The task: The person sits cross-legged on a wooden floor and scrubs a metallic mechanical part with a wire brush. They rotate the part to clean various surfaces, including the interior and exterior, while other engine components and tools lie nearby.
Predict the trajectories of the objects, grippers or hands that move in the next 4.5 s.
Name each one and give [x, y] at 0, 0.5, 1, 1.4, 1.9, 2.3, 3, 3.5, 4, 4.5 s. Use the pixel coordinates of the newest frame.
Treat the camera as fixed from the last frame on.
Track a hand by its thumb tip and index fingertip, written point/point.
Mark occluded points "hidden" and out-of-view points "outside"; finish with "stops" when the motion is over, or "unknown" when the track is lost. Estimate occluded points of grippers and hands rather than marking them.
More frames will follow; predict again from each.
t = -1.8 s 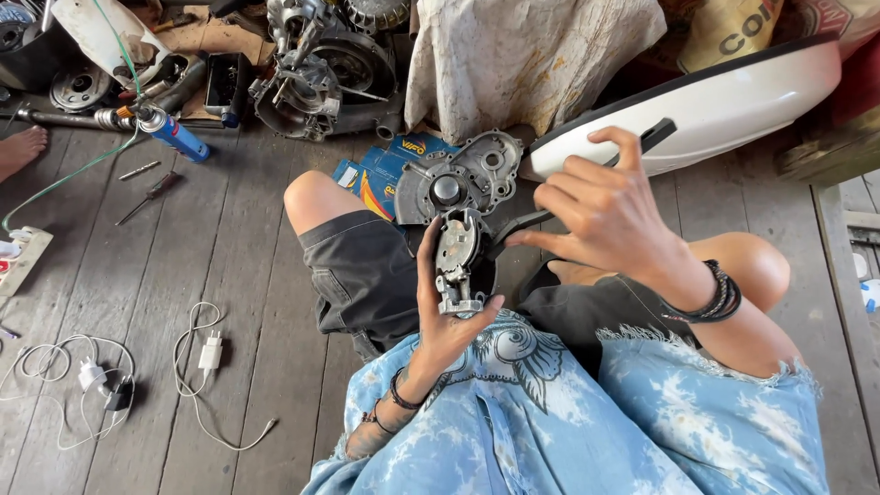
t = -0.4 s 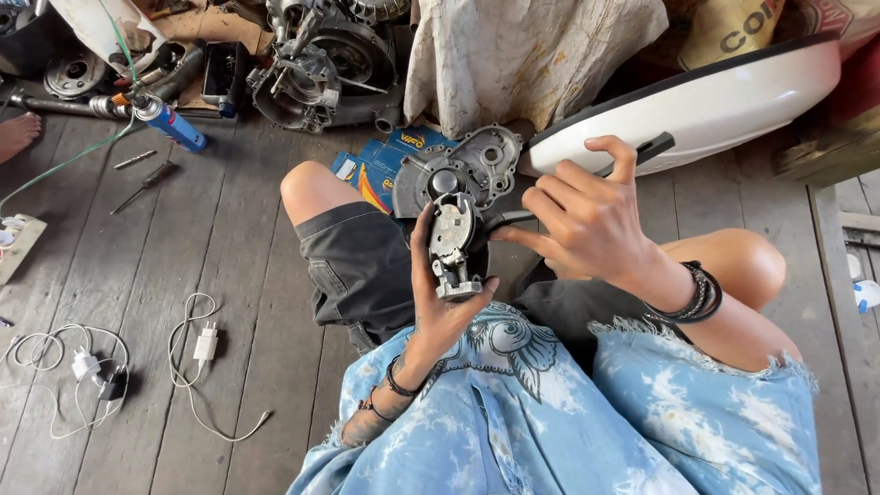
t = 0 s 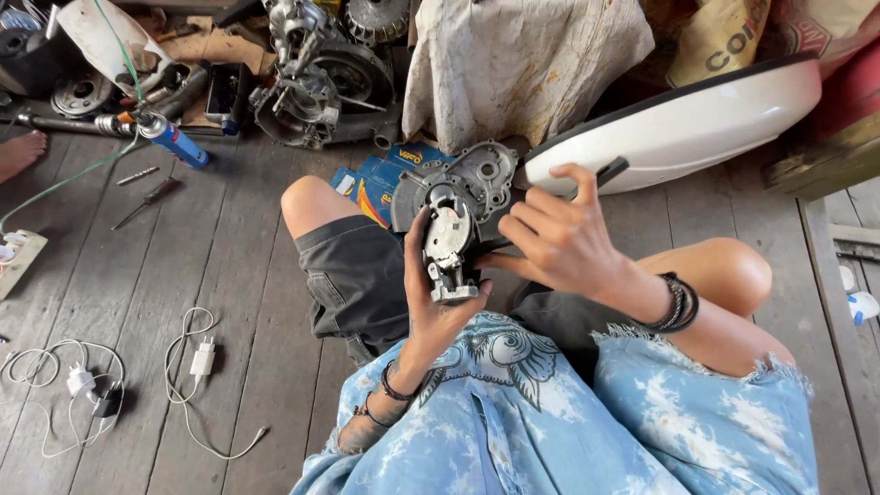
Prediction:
metal gear selector housing with round plate: [451, 250] [454, 247] [450, 251] [456, 249] [454, 254] [452, 248] [463, 252] [464, 257] [472, 258] [479, 266]
black-handled wire brush: [546, 217] [548, 213] [550, 208] [546, 213] [549, 209] [553, 202] [548, 216] [555, 215] [557, 209] [577, 204]
left hand: [490, 280]/[420, 207] [494, 283]/[429, 209] [490, 284]/[427, 212] [492, 287]/[431, 212] [487, 286]/[426, 213] [484, 284]/[422, 210] [494, 290]/[440, 210] [495, 298]/[444, 215] [499, 297]/[459, 221] [502, 305]/[469, 225]
right hand: [478, 249]/[518, 223] [480, 254]/[518, 226] [480, 245]/[521, 221] [483, 249]/[522, 224] [489, 243]/[530, 217] [486, 244]/[525, 216] [486, 256]/[525, 225] [491, 252]/[531, 221] [502, 254]/[548, 216] [517, 249]/[564, 211]

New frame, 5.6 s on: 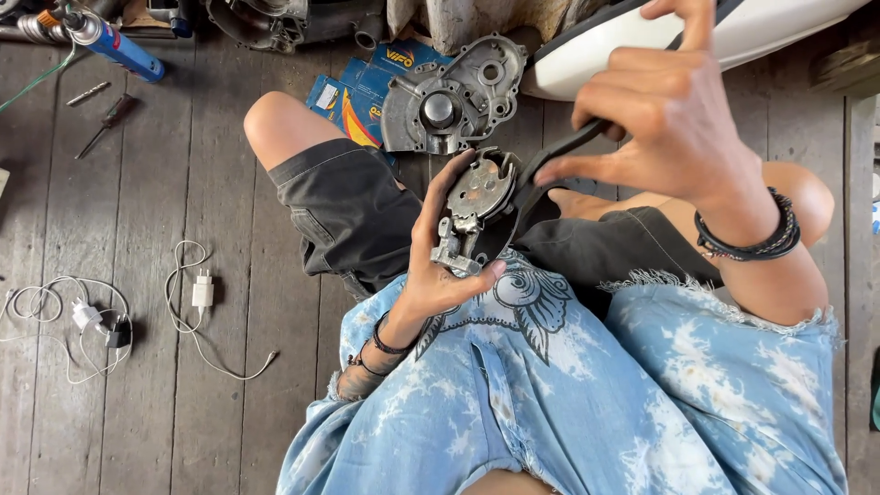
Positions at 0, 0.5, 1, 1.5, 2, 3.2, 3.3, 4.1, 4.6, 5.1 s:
black-handled wire brush: [602, 122] [599, 124] [604, 113] [608, 111] [609, 113] [595, 133] [595, 122] [612, 104] [613, 113] [605, 136]
right hand: [529, 184]/[589, 133] [528, 186]/[586, 134] [531, 185]/[584, 131] [528, 182]/[586, 127] [527, 181]/[586, 127] [519, 195]/[577, 141] [527, 185]/[582, 134] [538, 177]/[593, 127] [550, 182]/[607, 127] [548, 200]/[597, 140]

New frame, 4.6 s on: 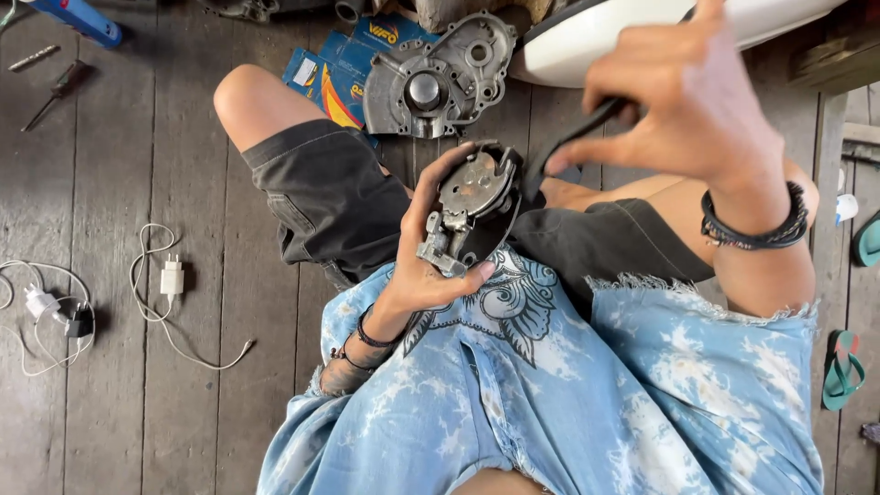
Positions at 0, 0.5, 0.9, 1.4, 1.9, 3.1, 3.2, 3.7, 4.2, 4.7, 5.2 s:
metal gear selector housing with round plate: [472, 206] [476, 209] [477, 206] [473, 204] [467, 199] [471, 225] [466, 224] [491, 230] [495, 224] stops
black-handled wire brush: [615, 104] [605, 129] [593, 145] [582, 158] [574, 169] [580, 184] [586, 170] [590, 184] [585, 185] [584, 188] [632, 139]
left hand: [491, 258]/[466, 151] [493, 260]/[471, 153] [496, 256]/[462, 151] [492, 259]/[455, 150] [476, 270]/[441, 146] [503, 269]/[416, 177] [505, 274]/[414, 175] [497, 332]/[446, 170] [492, 320]/[462, 163] [492, 314]/[463, 160] [478, 318]/[462, 160]
right hand: [546, 175]/[606, 119] [545, 194]/[597, 133] [536, 215]/[582, 151] [527, 228]/[575, 162] [524, 242]/[561, 173] [529, 259]/[573, 192] [522, 255]/[575, 189] [538, 263]/[584, 189] [521, 274]/[567, 199] [524, 281]/[570, 206] [560, 208]/[633, 146]

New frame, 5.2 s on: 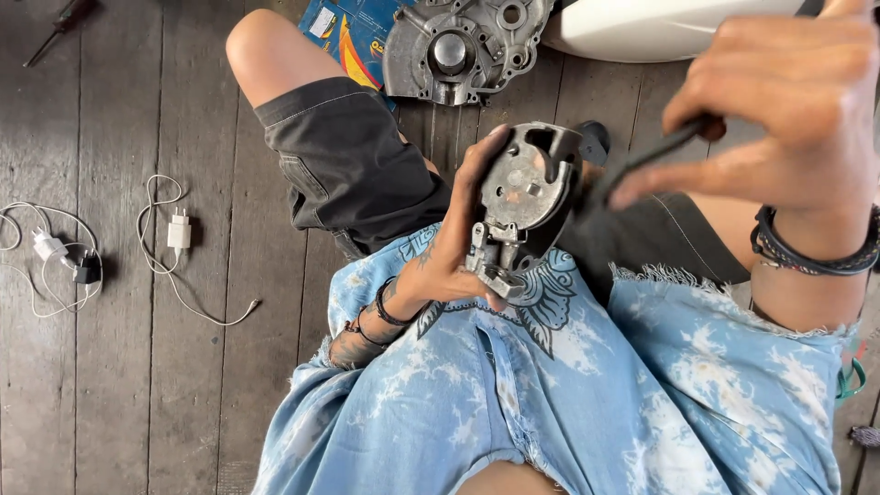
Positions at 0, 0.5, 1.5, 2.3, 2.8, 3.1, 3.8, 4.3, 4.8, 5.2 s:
metal gear selector housing with round plate: [524, 203] [540, 207] [516, 191] [520, 209] [517, 217] [523, 213] [526, 225] [522, 222] stops
black-handled wire brush: [694, 127] [673, 139] [723, 64] [726, 104] [727, 109] [707, 124] [695, 132] [697, 126] [715, 130] [741, 93]
left hand: [499, 309]/[495, 135] [498, 304]/[525, 138] [476, 266]/[496, 128] [452, 285]/[507, 140] [435, 284]/[520, 146] [445, 278]/[521, 145] [444, 265]/[540, 168] [435, 243]/[542, 166] [447, 254]/[549, 159] [438, 249]/[541, 155]
right hand: [601, 198]/[693, 134] [588, 207]/[675, 141] [598, 125]/[701, 85] [623, 162]/[728, 111] [671, 152]/[728, 118] [666, 123]/[697, 144] [643, 161]/[655, 172] [637, 167]/[651, 184] [661, 148]/[675, 174] [678, 108]/[689, 146]

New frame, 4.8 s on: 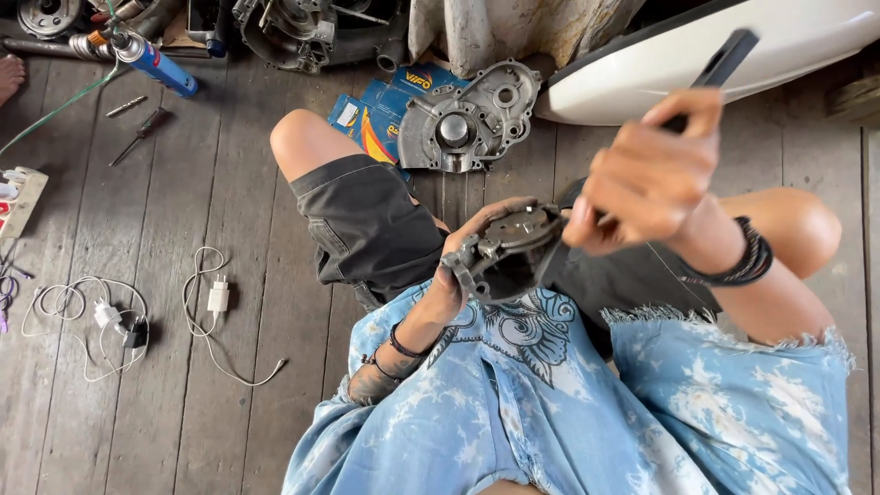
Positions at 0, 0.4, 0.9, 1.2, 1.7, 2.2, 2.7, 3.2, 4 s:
metal gear selector housing with round plate: [506, 252] [502, 254] [488, 228] [457, 228] [478, 246] [485, 260] [486, 253] [471, 238] [486, 248]
black-handled wire brush: [642, 165] [658, 137] [626, 148] [612, 161] [534, 243] [532, 267] [536, 263] [523, 274] [534, 265]
left hand: [438, 276]/[526, 202] [432, 275]/[520, 199] [428, 270]/[485, 173] [426, 298]/[441, 173] [504, 327]/[446, 186] [516, 335]/[466, 199] [513, 326]/[459, 186] [507, 315]/[449, 176] [512, 318]/[470, 189]
right hand: [601, 181]/[623, 203] [610, 152]/[632, 180] [570, 166]/[608, 174] [608, 173]/[598, 170] [554, 248]/[538, 216] [546, 268]/[532, 250] [543, 263]/[524, 244] [538, 276]/[522, 260] [537, 257]/[530, 251]

